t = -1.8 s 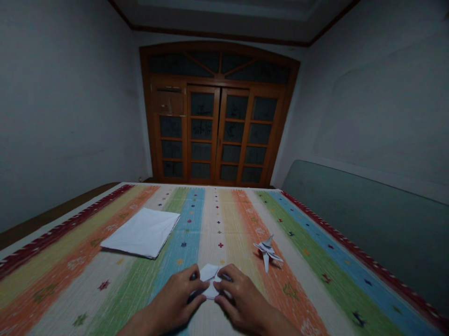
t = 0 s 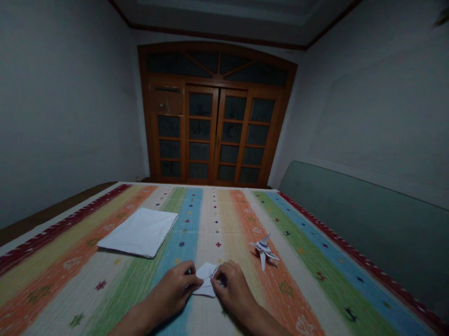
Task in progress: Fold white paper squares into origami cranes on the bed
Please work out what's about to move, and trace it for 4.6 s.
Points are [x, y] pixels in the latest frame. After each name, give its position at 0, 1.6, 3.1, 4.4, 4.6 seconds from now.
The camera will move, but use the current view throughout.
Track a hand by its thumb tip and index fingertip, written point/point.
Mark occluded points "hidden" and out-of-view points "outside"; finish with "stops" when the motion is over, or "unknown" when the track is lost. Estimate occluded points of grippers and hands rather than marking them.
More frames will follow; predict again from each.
left hand: [196, 284]/[203, 289] [179, 290]/[183, 300] [178, 292]/[180, 301] [199, 275]/[202, 277] [202, 272]/[201, 275]
right hand: [216, 281]/[215, 283] [209, 290]/[201, 287] [222, 297]/[211, 287] [220, 283]/[217, 285] [215, 276]/[216, 287]

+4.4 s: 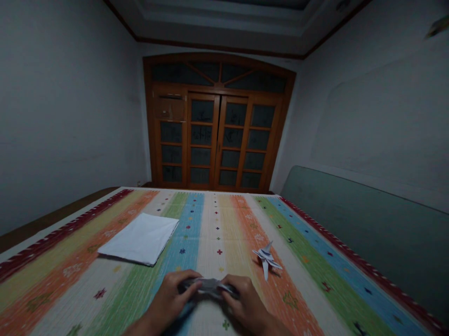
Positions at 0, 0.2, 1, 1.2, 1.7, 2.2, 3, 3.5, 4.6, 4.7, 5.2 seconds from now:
white folded origami paper: [209, 287] [211, 291] [209, 298] [209, 297] [208, 299] [207, 304] [205, 304] [209, 308] [208, 300] stops
left hand: [200, 284]/[203, 286] [203, 281]/[202, 284] [197, 292]/[198, 287] [198, 289]/[199, 286] [195, 288]/[198, 288] [191, 293]/[196, 298] [184, 305]/[197, 300] [200, 314]/[206, 308] [199, 300]/[205, 302] [199, 298]/[204, 294] [195, 296]/[202, 293]
right hand: [222, 293]/[218, 296] [217, 286]/[218, 297] [225, 297]/[218, 287] [224, 299]/[214, 284] [219, 290]/[214, 286] [224, 300]/[213, 302] [212, 325]/[210, 304] [220, 312]/[207, 304] [213, 309]/[210, 311] [215, 307]/[211, 312] [220, 308]/[218, 310]

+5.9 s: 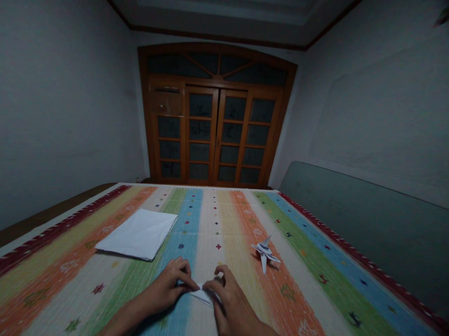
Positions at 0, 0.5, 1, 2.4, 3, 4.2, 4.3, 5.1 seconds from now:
white folded origami paper: [203, 294] [202, 291] [207, 292] [210, 276] [211, 282] [213, 289] [213, 289] [212, 268]
left hand: [191, 288]/[199, 293] [182, 285]/[193, 293] [196, 309]/[210, 305] unknown
right hand: [217, 304]/[203, 291] [206, 307]/[201, 290] [207, 309]/[199, 290] [214, 305]/[205, 272] [222, 285]/[214, 281] [225, 291]/[220, 285] [223, 293]/[218, 287] [219, 274]/[231, 251]

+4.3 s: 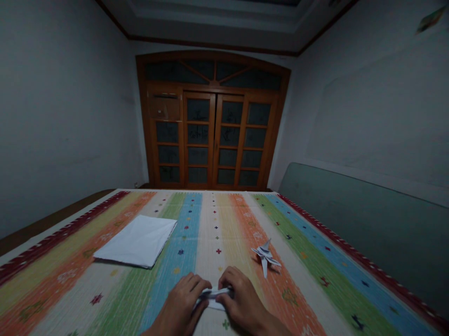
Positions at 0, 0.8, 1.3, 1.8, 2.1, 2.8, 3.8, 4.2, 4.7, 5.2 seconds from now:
white folded origami paper: [214, 295] [213, 273] [215, 278] [214, 279] [214, 278] [214, 281] [211, 286] [212, 289] stops
left hand: [204, 300]/[212, 295] [198, 285]/[201, 287] [209, 287]/[209, 289] [212, 295]/[210, 297] [214, 292]/[211, 295] [216, 293]/[220, 290] [208, 294]/[209, 283] [210, 292]/[207, 285] [214, 287]/[209, 295] [212, 283]/[210, 283]
right hand: [225, 299]/[219, 293] [220, 279]/[232, 255] [211, 288]/[212, 281] [210, 291]/[215, 282] [213, 291]/[218, 273] [215, 294]/[221, 267] [218, 281]/[212, 275] [213, 295]/[209, 277] [210, 286]/[214, 287] [210, 284]/[214, 282]

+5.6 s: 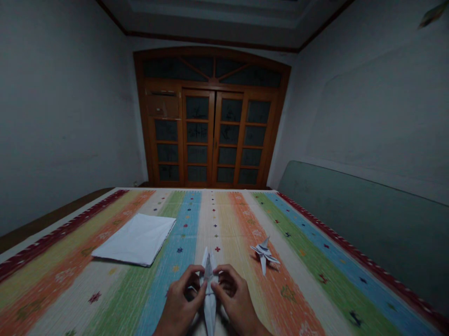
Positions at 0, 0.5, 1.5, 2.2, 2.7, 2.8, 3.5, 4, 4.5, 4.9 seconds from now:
white folded origami paper: [209, 287] [209, 279] [212, 289] [209, 294] [208, 296] [208, 298] [209, 292] [209, 289] [208, 290] [206, 295]
left hand: [211, 281]/[206, 274] [206, 274]/[201, 271] [207, 299]/[211, 276] [208, 299]/[207, 288] [207, 311]/[200, 297] [207, 312]/[199, 300] [209, 298]/[201, 298] [210, 303]/[212, 297] [205, 298]/[206, 304] [201, 301]/[204, 304]
right hand: [207, 285]/[211, 275] [208, 300]/[208, 264] [216, 295]/[219, 267] [217, 294]/[214, 296] [213, 302]/[209, 307] [214, 302]/[211, 305] [217, 297]/[212, 295] [222, 290]/[219, 291] [213, 295]/[212, 296] [210, 301]/[210, 297]

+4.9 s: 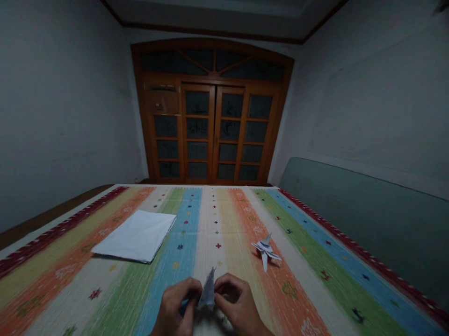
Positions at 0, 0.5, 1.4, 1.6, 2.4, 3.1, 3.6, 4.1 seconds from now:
white folded origami paper: [207, 292] [213, 286] [212, 281] [211, 284] [211, 286] [211, 284] [211, 288] [217, 295]
left hand: [202, 297]/[205, 301] [208, 296]/[211, 298] [209, 288]/[204, 276] [210, 290]/[205, 274] [211, 294]/[209, 278] [211, 292]/[208, 281] [210, 295]/[211, 283] [211, 301]/[220, 286]
right hand: [210, 297]/[211, 294] [214, 289]/[214, 291] [222, 282]/[218, 269] [225, 284]/[222, 272] [226, 280]/[221, 284] [221, 286]/[217, 278] [221, 278]/[221, 284] [226, 275]/[223, 269]

